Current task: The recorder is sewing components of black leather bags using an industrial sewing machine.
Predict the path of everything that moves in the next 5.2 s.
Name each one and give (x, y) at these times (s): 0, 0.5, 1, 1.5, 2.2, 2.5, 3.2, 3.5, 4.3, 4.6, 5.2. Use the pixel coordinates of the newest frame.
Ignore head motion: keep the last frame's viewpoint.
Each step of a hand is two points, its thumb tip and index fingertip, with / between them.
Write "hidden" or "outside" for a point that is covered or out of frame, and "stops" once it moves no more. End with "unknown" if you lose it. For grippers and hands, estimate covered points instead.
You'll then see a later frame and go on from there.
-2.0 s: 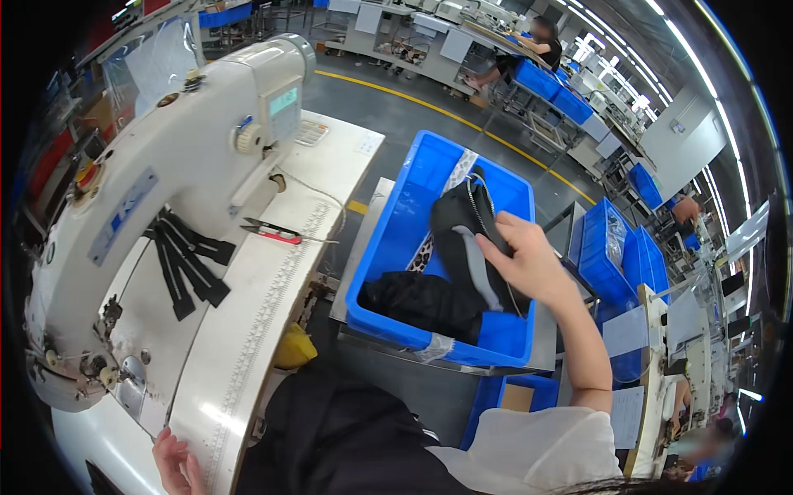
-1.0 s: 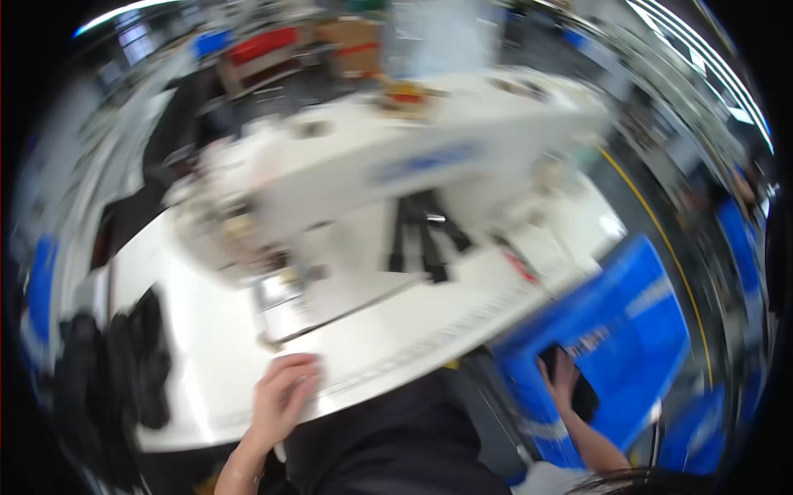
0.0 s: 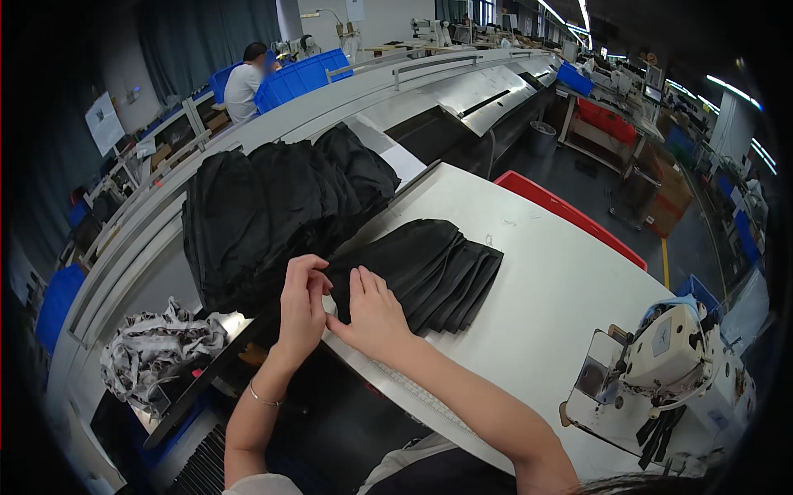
black fabric pouch with white label: (390, 260) (564, 157) (522, 394) (494, 397) (530, 410) (538, 411) (571, 404) (579, 386) stops
black zipper: hidden hidden hidden hidden hidden hidden hidden hidden (647, 483) outside (675, 490)
bunch of black zippers: (659, 431) (659, 431) (659, 431) (659, 431) (659, 431) (659, 431) (659, 431) (643, 437) (638, 442) (635, 440) (665, 421)
left hand: (322, 281)/(324, 270) (373, 316)/(387, 288) (513, 392)/(519, 386) (533, 397)/(535, 385) (575, 365)/(579, 352) (590, 352)/(598, 342) (560, 346)/(569, 335) (578, 477)/(594, 481) (656, 453)/(667, 441) (658, 408)/(659, 394) outside/(659, 492)
right hand: (336, 306)/(356, 274) (639, 140)/(618, 130) (480, 465)/(481, 437) (531, 469)/(531, 452) (542, 463)/(546, 435) (553, 452)/(550, 427) (580, 447)/(586, 427) (678, 403)/(684, 396) (678, 471)/(686, 455) unknown

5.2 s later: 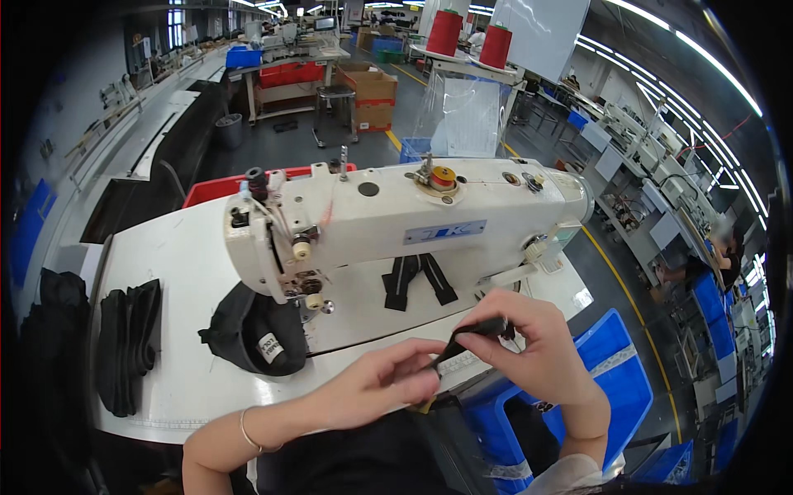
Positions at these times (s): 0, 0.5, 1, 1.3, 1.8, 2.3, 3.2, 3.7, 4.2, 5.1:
black zipper: (458, 344) (305, 436) (301, 418) (307, 437) (314, 463) (341, 400) (330, 384) (327, 397) (331, 409) (327, 398)
left hand: (428, 374)/(448, 353) (299, 430)/(305, 421) (293, 430)/(288, 410) (297, 437)/(293, 430) (189, 453)/(189, 449) (313, 384)/(311, 354) (288, 369)/(302, 351) stops
right hand: (468, 342)/(467, 330) (313, 395)/(298, 371) (311, 429)/(299, 412) (321, 438)/(315, 428) (491, 393)/(472, 386) (347, 395)/(337, 382) (341, 367)/(337, 359) (327, 376)/(319, 361) stops

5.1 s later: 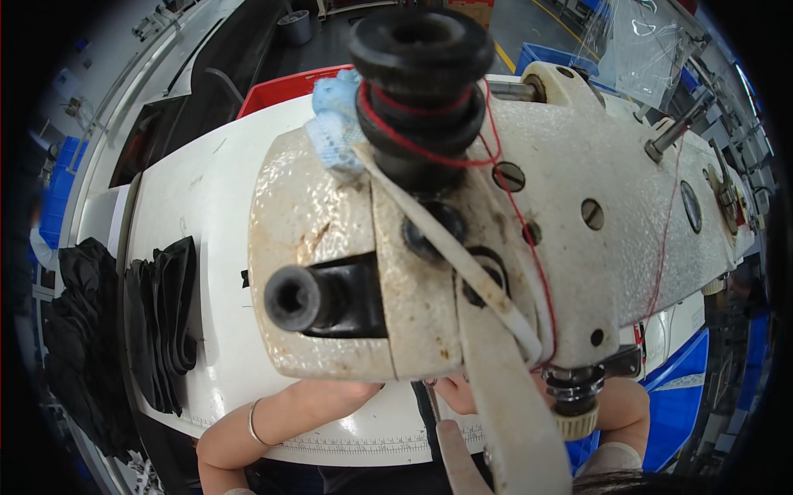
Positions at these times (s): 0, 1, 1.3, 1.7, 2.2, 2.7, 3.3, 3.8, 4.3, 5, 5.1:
black fabric pouch with white label: hidden (260, 286) (269, 289) (292, 288) (285, 322) (287, 359) (304, 381) (314, 366) (325, 347) (347, 374) (338, 375)
black zipper: (428, 411) (425, 398) (425, 399) (424, 388) (421, 389) (422, 403) (422, 419) (421, 398) (421, 380) (428, 386) (420, 392)
left hand: (375, 370)/(395, 353) (374, 361)/(393, 334) (376, 355)/(396, 332) (360, 367)/(363, 332) (380, 362)/(385, 343) (368, 380)/(393, 361) (386, 389)/(399, 377) (379, 365)/(398, 342) (366, 445)/(362, 442) (371, 459)/(385, 437) (342, 454)/(367, 438)
right hand: (428, 381)/(423, 363) (418, 351)/(411, 332) (451, 361)/(441, 350) (462, 356)/(448, 342) (438, 353)/(424, 337) (441, 389)/(425, 379) (449, 400)/(442, 386) (430, 381)/(422, 361) (441, 453)/(418, 443) (451, 470)/(421, 453) (452, 469)/(430, 454)

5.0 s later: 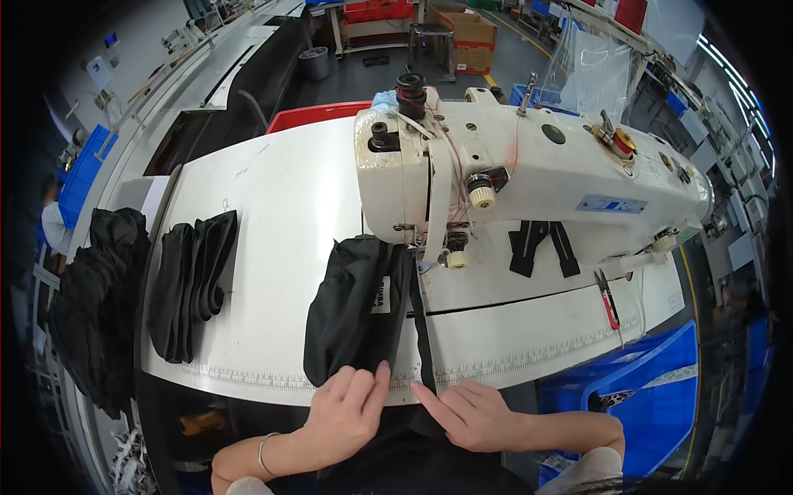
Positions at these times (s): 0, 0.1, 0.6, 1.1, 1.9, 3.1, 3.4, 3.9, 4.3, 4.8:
black fabric pouch with white label: (357, 309) (350, 305) (348, 243) (372, 314) (372, 312) hidden hidden hidden hidden hidden
black zipper: (421, 328) (415, 327) (417, 333) (419, 344) (418, 342) (419, 334) hidden hidden hidden hidden
left hand: (369, 400)/(383, 371) (343, 389)/(368, 365) (343, 300)/(360, 285) (392, 403)/(408, 388) (400, 395)/(407, 382) (400, 318)/(415, 302) (379, 300)/(393, 288) (378, 313)/(391, 302) (379, 314)/(396, 302) (378, 314)/(396, 295)
right hand: (442, 419)/(414, 387) (442, 409)/(422, 385) (444, 415)/(433, 398) (441, 419)/(432, 402) (442, 425)/(433, 404) (433, 347)/(429, 330) (431, 339)/(423, 322) (432, 338)/(427, 321) (428, 313)/(435, 298) (435, 319)/(431, 311)

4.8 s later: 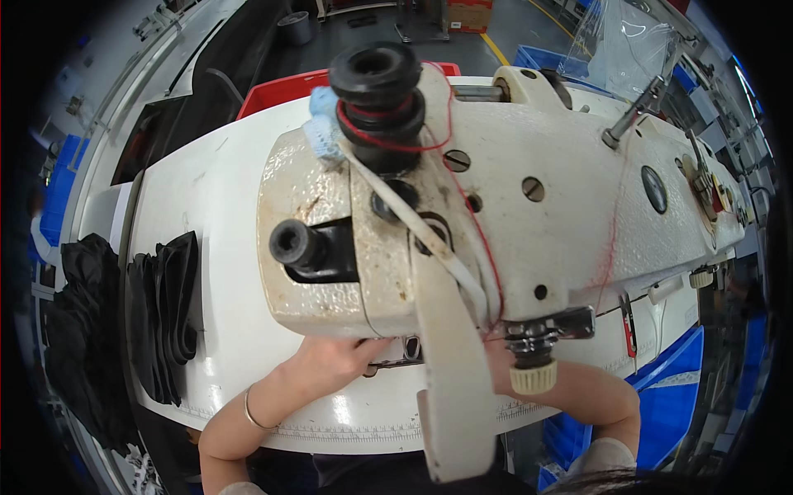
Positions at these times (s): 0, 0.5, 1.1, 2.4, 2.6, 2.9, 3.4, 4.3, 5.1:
black fabric pouch with white label: hidden (279, 231) (253, 363) (265, 289) (265, 288) (264, 288) (281, 317) (305, 335) (290, 300)
black zipper: hidden (468, 398) (395, 402) (397, 391) (402, 390) (401, 391) (422, 412) (422, 412) (420, 375)
left hand: (367, 347)/(387, 326) (357, 315)/(364, 300) (319, 362)/(330, 351) (367, 268)/(377, 239) (374, 271)/(386, 243) (351, 300)/(355, 274) (220, 344)/(231, 331) (331, 343)/(322, 332) (364, 345)/(371, 327)
right hand: (434, 354)/(429, 344) (438, 331)/(420, 319) (371, 366)/(381, 368) (439, 334)/(412, 323) (450, 324)/(422, 313) (437, 375)/(412, 350) (347, 354)/(332, 325) (337, 334)/(344, 327) (371, 406)/(356, 367)

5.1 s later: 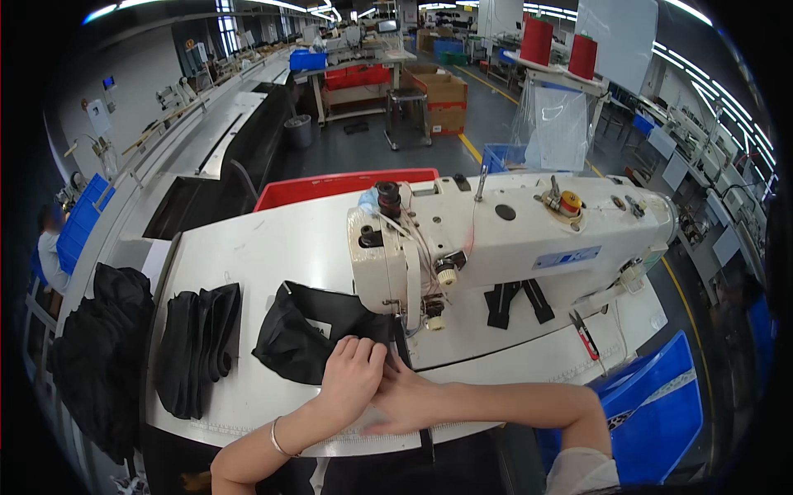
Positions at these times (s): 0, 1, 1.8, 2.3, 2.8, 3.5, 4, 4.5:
black fabric pouch with white label: (316, 334) (293, 356) (293, 373) (289, 387) (293, 383) (301, 364) (294, 353) (292, 342)
black zipper: (415, 384) (405, 388) (412, 404) (417, 414) (417, 417) (411, 399) (410, 408) (404, 398)
left hand: (372, 369)/(377, 352) (359, 382)/(375, 360) (365, 394)/(384, 366) (370, 396)/(378, 374) (384, 392)/(390, 371) (378, 385)/(391, 367) (374, 379)/(386, 359) (376, 376)/(387, 358)
right hand: (377, 425)/(364, 392) (422, 387)/(404, 373) (433, 392)/(436, 389) (424, 398)/(426, 396) (425, 399)/(428, 397) (429, 380)/(424, 377) (419, 392)/(406, 373) (418, 389)/(403, 364)

